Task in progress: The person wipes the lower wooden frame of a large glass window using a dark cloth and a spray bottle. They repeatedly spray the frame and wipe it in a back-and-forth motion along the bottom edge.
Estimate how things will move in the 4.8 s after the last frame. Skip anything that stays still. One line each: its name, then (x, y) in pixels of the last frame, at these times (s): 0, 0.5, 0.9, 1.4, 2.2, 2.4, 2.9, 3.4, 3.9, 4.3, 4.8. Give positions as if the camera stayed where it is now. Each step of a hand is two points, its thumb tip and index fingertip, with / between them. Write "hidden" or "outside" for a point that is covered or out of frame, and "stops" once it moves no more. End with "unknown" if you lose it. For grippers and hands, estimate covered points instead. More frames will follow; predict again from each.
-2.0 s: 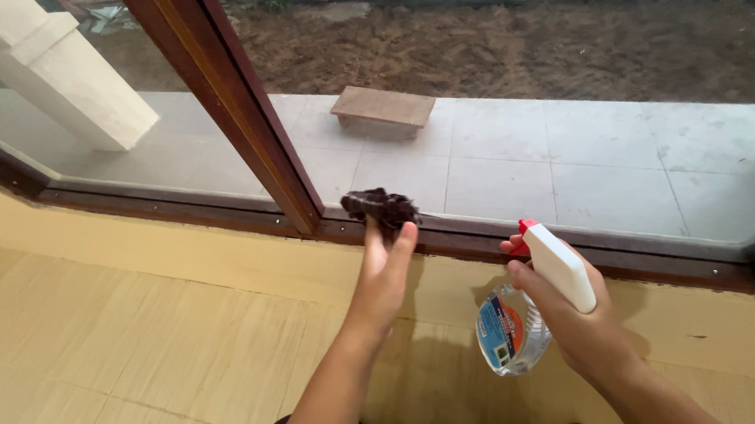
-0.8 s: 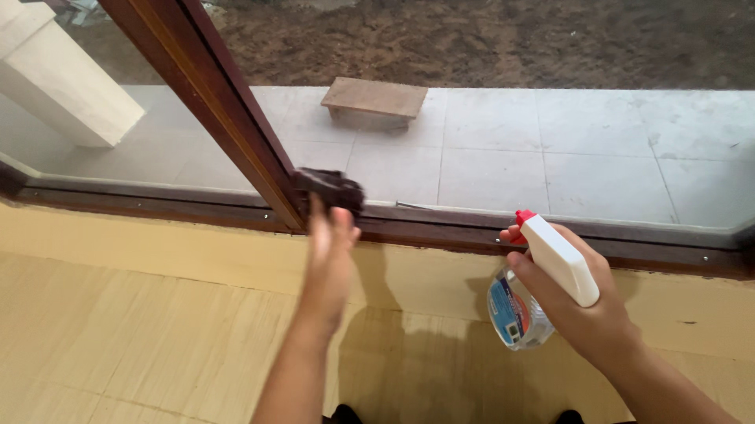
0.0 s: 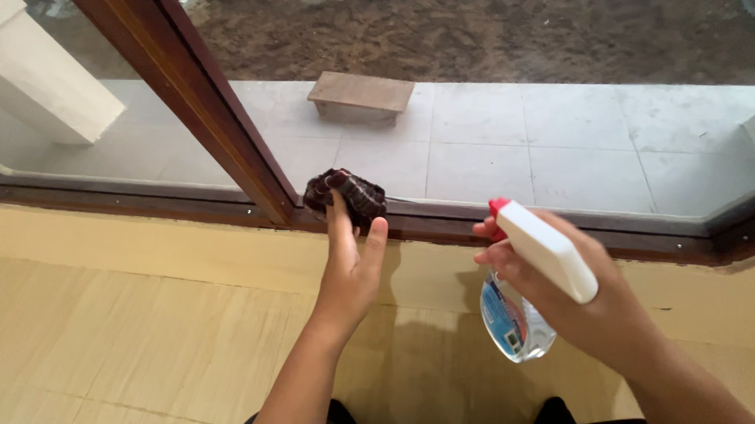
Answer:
dark maroon checked cloth: (347, 196) (347, 198) (345, 194) (333, 190) (363, 199) (343, 194) (373, 200) (344, 190) (365, 197) (402, 183) (431, 179)
clear spray bottle with white and red trigger head: (531, 283) (555, 246) (554, 249) (561, 243) (546, 253) (539, 256) (524, 257) (524, 264) (555, 275) (669, 277) (750, 284)
left hand: (382, 220)/(336, 177) (406, 236)/(337, 190) (402, 233)/(336, 189) (389, 227)/(323, 185) (425, 248)/(352, 194) (402, 231)/(329, 185) (431, 236)/(358, 190) (403, 220)/(329, 179) (425, 237)/(354, 186) (461, 245)/(403, 182) (474, 247)/(449, 186)
right hand: (502, 258)/(490, 217) (549, 207)/(543, 170) (542, 219)/(538, 183) (539, 225)/(547, 197) (521, 226)/(519, 192) (514, 227)/(510, 195) (497, 229)/(493, 202) (494, 234)/(490, 206) (528, 233)/(527, 213) (668, 221)/(672, 193) outside

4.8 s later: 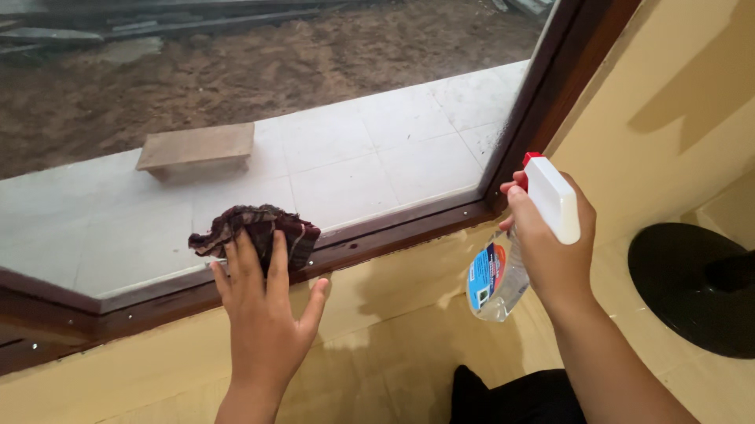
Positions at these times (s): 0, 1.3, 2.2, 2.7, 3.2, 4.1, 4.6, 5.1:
dark maroon checked cloth: (257, 232) (131, 258) (75, 246) (134, 265) (44, 183) (170, 230) (161, 111) (96, 96)
clear spray bottle with white and red trigger head: (519, 241) (393, 308) (399, 311) (352, 315) (378, 309) (397, 294) (403, 288) (410, 278)
left hand: (323, 281)/(278, 233) (197, 279)/(141, 252) (149, 260)/(42, 236) (200, 271)/(116, 253) (140, 216)/(15, 178) (215, 258)/(166, 220) (229, 181)/(172, 116) (191, 159)/(89, 85)
right hand: (518, 188)/(520, 167) (351, 289)/(348, 274) (378, 297)/(373, 273) (329, 298)/(324, 276) (357, 287)/(351, 267) (379, 271)/(374, 238) (387, 265)/(381, 233) (399, 251)/(396, 218)

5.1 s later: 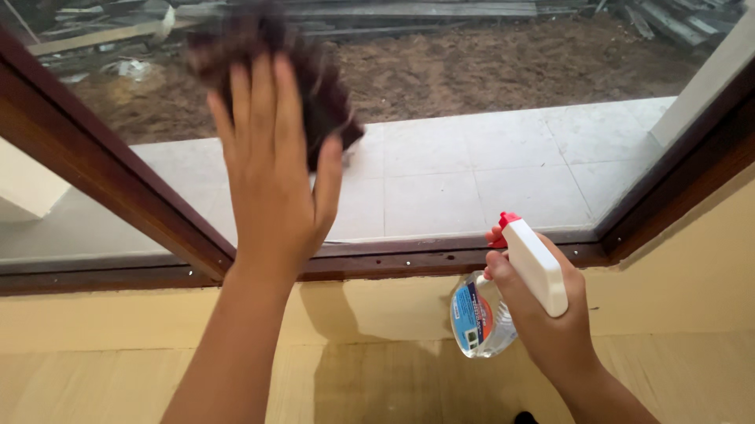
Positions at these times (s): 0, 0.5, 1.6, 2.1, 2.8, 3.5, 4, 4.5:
dark maroon checked cloth: (281, 82) (361, 221) (408, 206) (494, 200) (616, 132) (597, 176) (510, 229) (407, 239)
clear spray bottle with white and red trigger head: (504, 290) (517, 288) (576, 276) (620, 275) (674, 283) (684, 283) (669, 281) (664, 290)
left hand: (333, 142)/(280, 74) (347, 259)/(372, 221) (389, 250)/(424, 210) (470, 250)/(506, 221) (585, 201)/(636, 154) (573, 232)/(609, 197) (477, 271)/(504, 245) (379, 278)/(419, 255)
right hand: (497, 260)/(498, 228) (512, 256)/(514, 222) (583, 236)/(593, 207) (635, 238)/(651, 208) (692, 246)/(698, 217) (698, 245)/(704, 222) (678, 242)/(692, 213) (678, 251)/(692, 223)

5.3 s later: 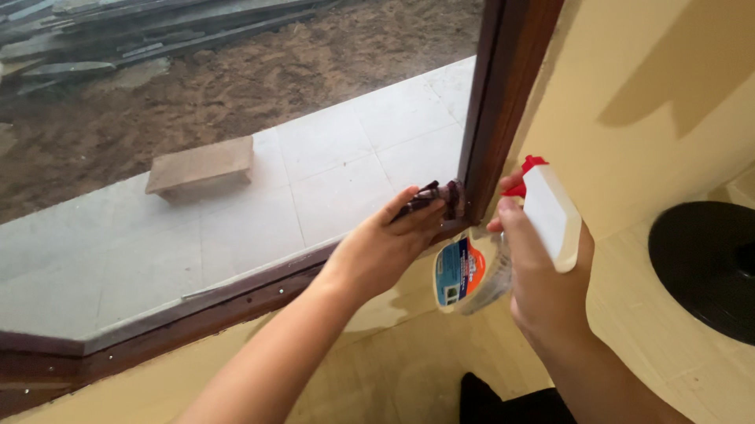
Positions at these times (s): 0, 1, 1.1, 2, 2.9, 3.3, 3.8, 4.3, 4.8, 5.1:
dark maroon checked cloth: (428, 200) outside outside outside (29, 316) (135, 327) (73, 346) (185, 313) (31, 319) (114, 328)
clear spray bottle with white and red trigger head: (505, 245) (383, 313) (376, 315) (307, 351) (307, 339) (302, 342) (306, 343) stops
left hand: (408, 250)/(435, 216) (77, 300)/(8, 258) (65, 318)/outside (76, 313)/outside (137, 328)/(24, 306) (215, 326)/(124, 317) (110, 326)/(60, 322) (247, 314)/(171, 297) (132, 326)/(21, 309) (203, 318)/(106, 317)
right hand: (508, 205)/(516, 172) (378, 285)/(373, 247) (369, 285)/(365, 243) (288, 319)/(286, 278) (290, 308)/(288, 271) (280, 312)/(277, 270) (287, 311)/(285, 271) (284, 312)/(282, 271) (288, 308)/(286, 267) (285, 304)/(283, 266)

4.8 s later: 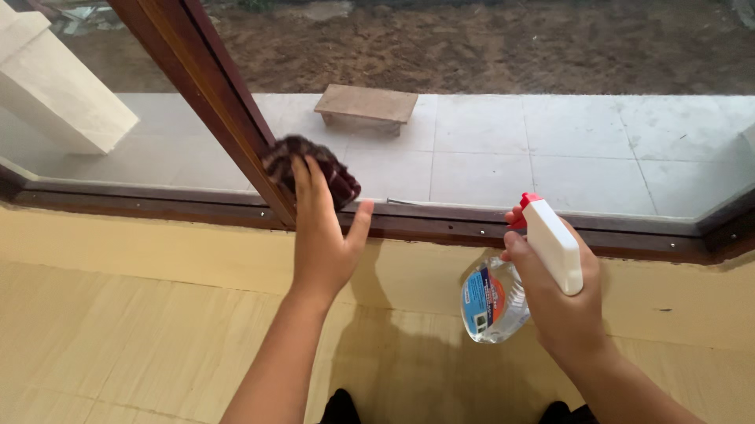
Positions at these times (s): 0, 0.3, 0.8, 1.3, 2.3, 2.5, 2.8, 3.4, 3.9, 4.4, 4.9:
dark maroon checked cloth: (311, 170) (340, 204) (423, 199) (313, 175) (323, 193) (316, 179) (335, 85) (461, 131) (488, 190) (678, 107) (585, 177)
clear spray bottle with white and red trigger head: (519, 276) (519, 274) (533, 274) (527, 275) (538, 286) (548, 303) (616, 324) (708, 321) (716, 324) (732, 322) outside
left hand: (368, 205)/(306, 160) (404, 226)/(334, 194) (456, 263)/(442, 208) (374, 207)/(312, 160) (373, 242)/(339, 187) (371, 228)/(330, 173) (416, 160)/(360, 90) (506, 202)/(493, 139) (504, 252)/(510, 197) (674, 204)/(709, 129) (584, 249)/(606, 188)
right hand: (516, 241)/(519, 207) (514, 236)/(517, 205) (534, 236)/(540, 205) (530, 237)/(533, 208) (539, 254)/(543, 220) (547, 276)/(550, 245) (613, 296)/(617, 266) (711, 285)/(704, 262) (720, 280)/(718, 252) (734, 283)/(722, 257) outside

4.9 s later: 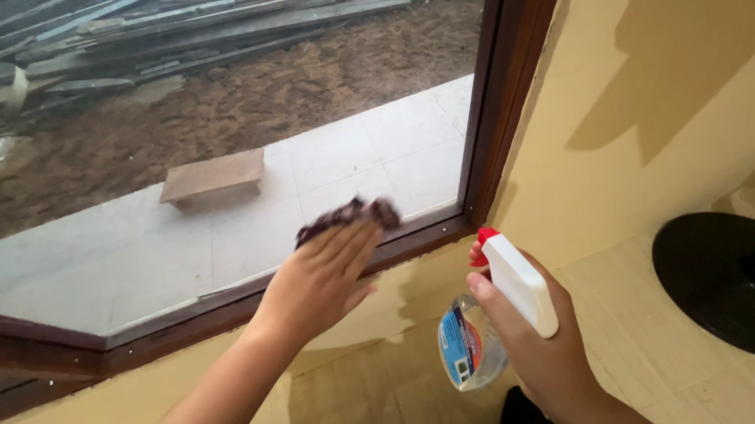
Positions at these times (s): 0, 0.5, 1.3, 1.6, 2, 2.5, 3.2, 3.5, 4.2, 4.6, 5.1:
dark maroon checked cloth: (350, 220) (417, 210) (422, 216) (367, 235) (369, 237) (436, 206) (381, 218) (307, 145) (189, 208) outside (276, 254)
clear spray bottle with white and red trigger head: (493, 312) (501, 307) (509, 306) (510, 309) (514, 308) (516, 305) (518, 311) (498, 315) (380, 334) (379, 336) (394, 335)
left hand: (375, 285)/(370, 225) (425, 269)/(436, 211) (430, 273)/(440, 224) (375, 285)/(385, 242) (389, 293)/(390, 244) (453, 264)/(459, 214) (397, 275)/(409, 227) (344, 233)/(349, 172) (243, 272)/(224, 214) (134, 232)/(2, 190) (313, 293)/(307, 248)
right hand: (479, 282)/(476, 249) (489, 277)/(485, 252) (489, 277)/(489, 247) (492, 280)/(486, 258) (497, 276)/(491, 253) (501, 273)/(498, 242) (505, 278)/(504, 248) (481, 285)/(481, 254) (359, 309)/(357, 283) (361, 312)/(361, 282) (379, 305)/(380, 278)

